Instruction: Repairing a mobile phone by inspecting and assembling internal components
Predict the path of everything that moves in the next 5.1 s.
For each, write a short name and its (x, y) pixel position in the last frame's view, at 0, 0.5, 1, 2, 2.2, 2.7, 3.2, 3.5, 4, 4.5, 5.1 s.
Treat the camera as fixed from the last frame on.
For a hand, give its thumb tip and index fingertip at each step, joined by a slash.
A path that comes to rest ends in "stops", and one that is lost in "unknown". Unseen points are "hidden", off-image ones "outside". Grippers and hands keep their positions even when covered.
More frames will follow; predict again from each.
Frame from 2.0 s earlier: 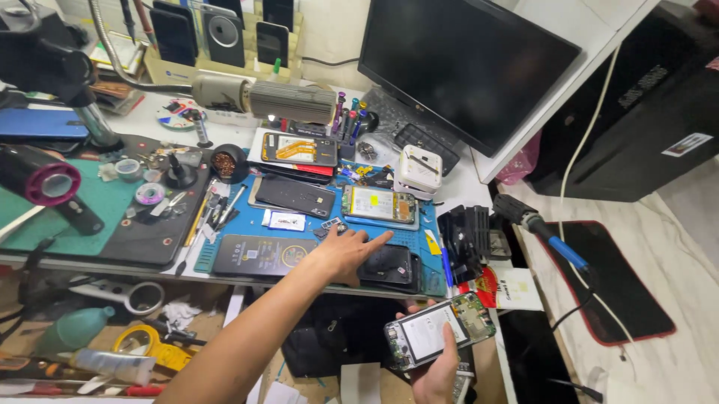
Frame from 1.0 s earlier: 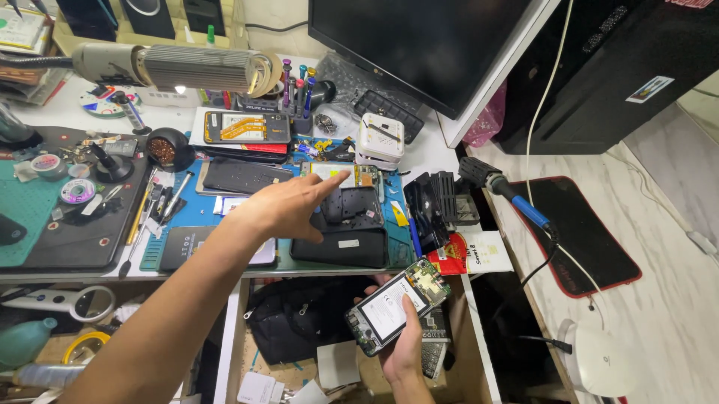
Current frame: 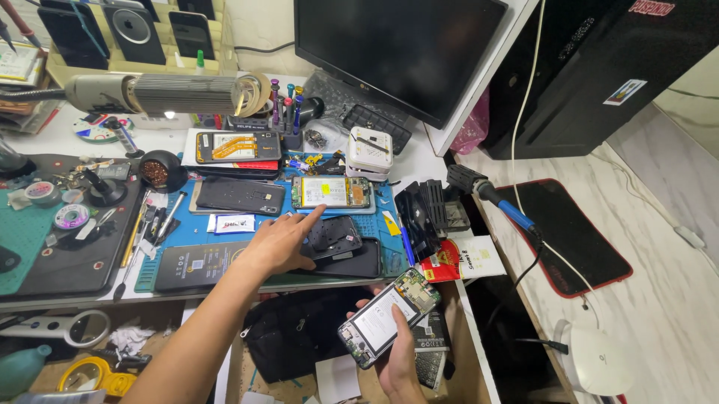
left hand: (312, 267)/(323, 205) (321, 261)/(324, 198) (326, 237)/(332, 229) (322, 244)/(321, 216) (324, 243)/(323, 212) (364, 264)/(365, 239) (349, 259)/(351, 269) (338, 241)/(344, 242) (313, 230)/(320, 225) (315, 233)/(315, 235) (354, 251)/(355, 246)
right hand: (394, 305)/(375, 291) (396, 304)/(376, 290) (397, 305)/(377, 291) (398, 306)/(377, 292) (398, 307)/(375, 292) (398, 308)/(371, 297) (401, 307)/(391, 302) (399, 306)/(378, 289) stops

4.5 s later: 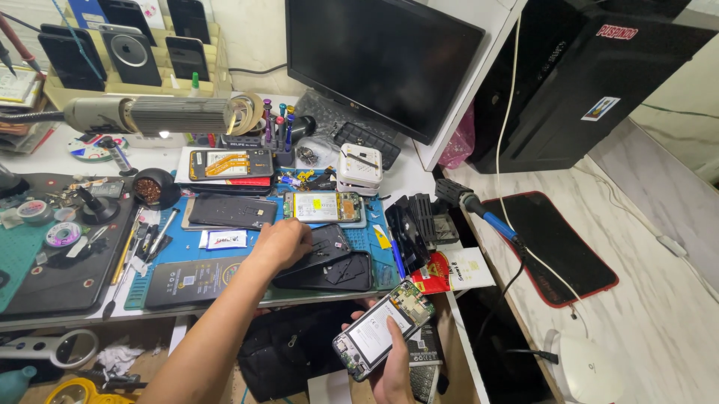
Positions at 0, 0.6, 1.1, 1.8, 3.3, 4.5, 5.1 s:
left hand: (305, 246)/(306, 248) (344, 262)/(345, 257) (281, 290)/(289, 219) (287, 287)/(291, 258) (282, 271)/(309, 253) (282, 274)/(305, 246) (287, 280)/(301, 249)

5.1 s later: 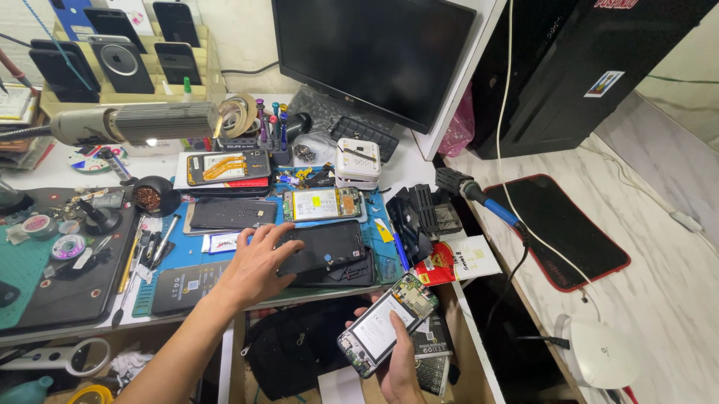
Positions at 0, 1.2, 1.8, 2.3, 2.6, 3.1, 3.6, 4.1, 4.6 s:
opened phone with white battery and exposed circuit board: (388, 324) (387, 324) (387, 323) (387, 323) (388, 324) (386, 328) (379, 328) (380, 327) (372, 336)
small black flex cable: hidden hidden hidden (326, 264) (331, 269) (343, 307) (345, 302) (348, 288) (338, 307)
left hand: (290, 278)/(302, 246) (343, 274)/(322, 283) (335, 271)/(321, 278) (330, 271)/(317, 289) (335, 282)/(330, 289) (318, 301)/(322, 299) (316, 290)/(323, 293) (298, 291)/(307, 277) (321, 299)/(325, 293)
right hand: (393, 311)/(372, 299) (391, 311)/(372, 298) (391, 310)/(371, 298) (393, 311)/(372, 298) (393, 310)/(365, 303) (393, 319)/(371, 303) (382, 314)/(362, 299) (381, 317)/(362, 295) (374, 322)/(350, 308)

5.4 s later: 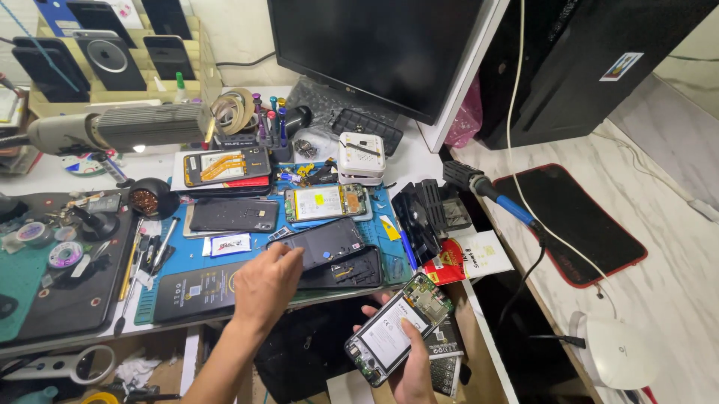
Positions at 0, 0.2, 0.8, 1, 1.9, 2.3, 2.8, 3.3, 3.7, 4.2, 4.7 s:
left hand: (300, 256)/(300, 254) (296, 262)/(290, 267) (312, 260)/(314, 263) (312, 257)/(310, 265) (327, 255)/(329, 253) (334, 255)/(337, 257) (304, 257)/(306, 260) (311, 251)/(311, 254) (347, 260)/(346, 267) (330, 251)/(338, 244) (337, 253)/(338, 251)

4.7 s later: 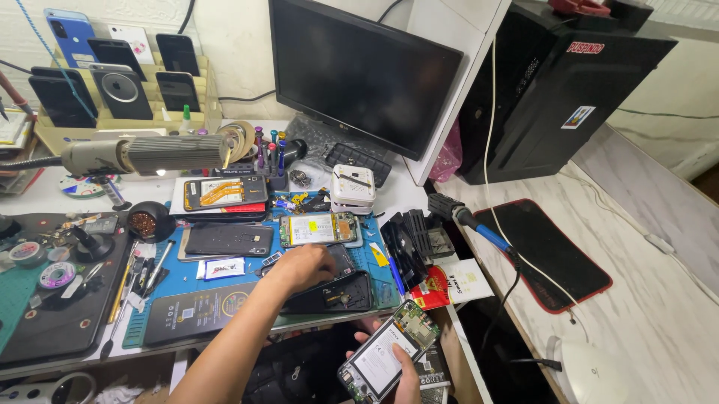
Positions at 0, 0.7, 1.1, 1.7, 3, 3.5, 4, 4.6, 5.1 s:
left hand: (330, 277)/(330, 276) (354, 282)/(349, 289) (345, 279)/(348, 287) (337, 259)/(342, 259) (346, 280)/(344, 286) (327, 268)/(328, 267) (331, 267)/(324, 269) (344, 285)/(339, 286) (335, 275)/(342, 272)

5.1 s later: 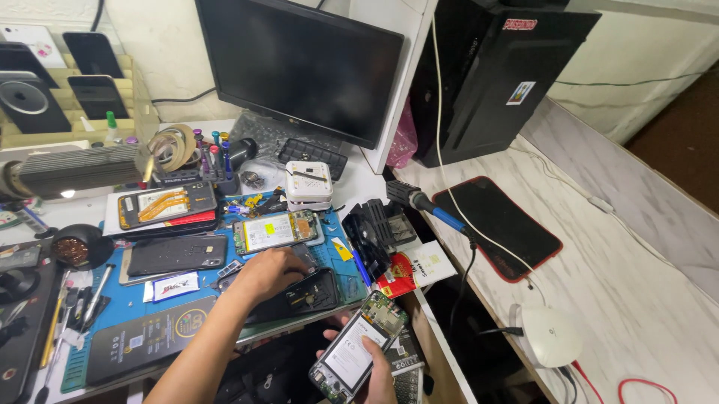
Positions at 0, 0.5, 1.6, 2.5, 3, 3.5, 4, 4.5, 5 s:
opened phone with white battery and exposed circuit board: (358, 349) (365, 334) (366, 345) stops
left hand: (299, 276)/(306, 273) (288, 277)/(289, 274) (316, 286)/(308, 289) (291, 271)/(285, 275) (291, 271)/(286, 271) (306, 275)/(305, 282) (295, 274)/(296, 278) (293, 273)/(296, 273) (302, 272)/(295, 278)

